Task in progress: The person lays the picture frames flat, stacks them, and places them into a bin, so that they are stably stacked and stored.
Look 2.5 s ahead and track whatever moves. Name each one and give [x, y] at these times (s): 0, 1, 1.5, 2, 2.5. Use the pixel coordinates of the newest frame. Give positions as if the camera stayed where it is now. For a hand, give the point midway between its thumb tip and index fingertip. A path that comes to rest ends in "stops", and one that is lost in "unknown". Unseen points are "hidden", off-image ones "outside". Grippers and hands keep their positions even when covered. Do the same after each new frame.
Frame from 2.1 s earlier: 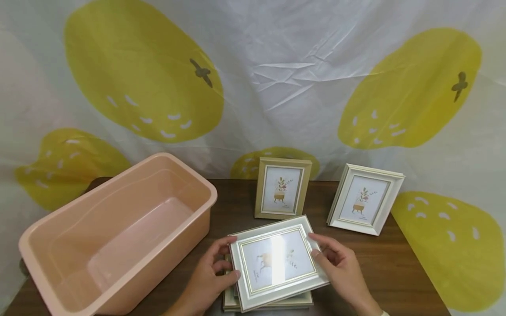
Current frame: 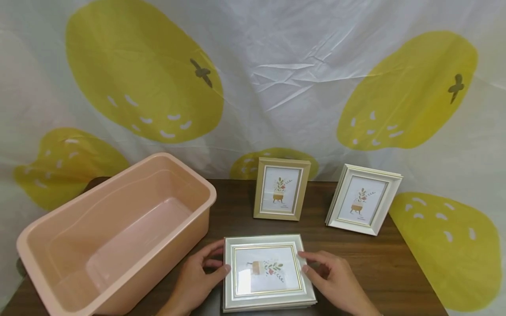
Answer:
right hand: [300, 256] [309, 216] [308, 188] [308, 171] [297, 168]

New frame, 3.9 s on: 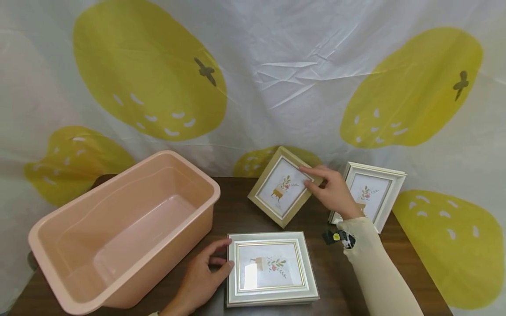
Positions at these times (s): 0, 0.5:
right hand: [301, 174] [315, 178]

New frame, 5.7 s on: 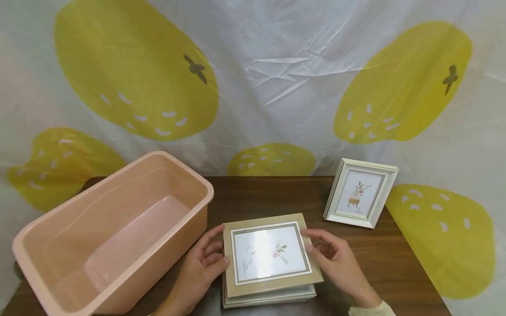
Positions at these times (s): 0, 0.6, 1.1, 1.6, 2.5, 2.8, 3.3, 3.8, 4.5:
right hand: [303, 235] [300, 244] [300, 244] [299, 246] [311, 226] [318, 217] [333, 203] [344, 189] [367, 170]

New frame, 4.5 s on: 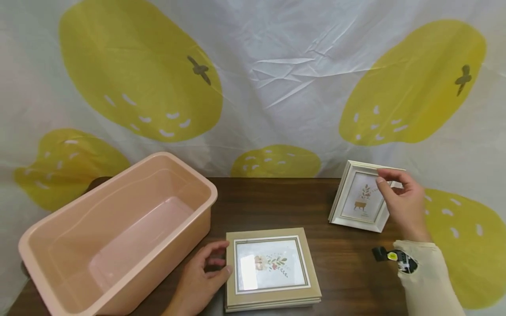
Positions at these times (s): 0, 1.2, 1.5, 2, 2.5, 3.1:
white picture frame with gold trim: [366, 197] [363, 199] [353, 198] [347, 200] stops
right hand: [374, 173] [379, 180] [374, 184] [367, 189] [366, 192] [377, 193]

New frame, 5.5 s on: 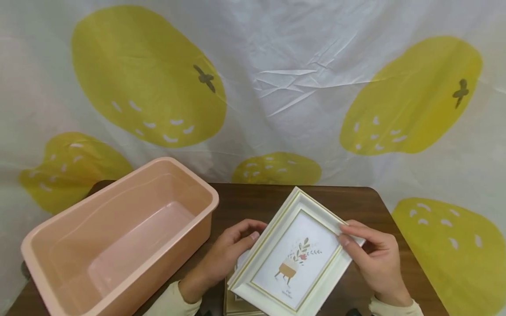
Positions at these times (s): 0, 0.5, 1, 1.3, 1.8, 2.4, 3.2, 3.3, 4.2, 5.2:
white picture frame with gold trim: [296, 257] [299, 248] [297, 246] [290, 246] [286, 242] [278, 246] [273, 263] [272, 264] stops
left hand: [266, 226] [260, 229] [258, 239] [251, 243] [247, 242] [247, 253] [232, 241] stops
right hand: [339, 230] [337, 222] [335, 221] [327, 221] [325, 221] [316, 227] [308, 244] [308, 245] [305, 248] [306, 250]

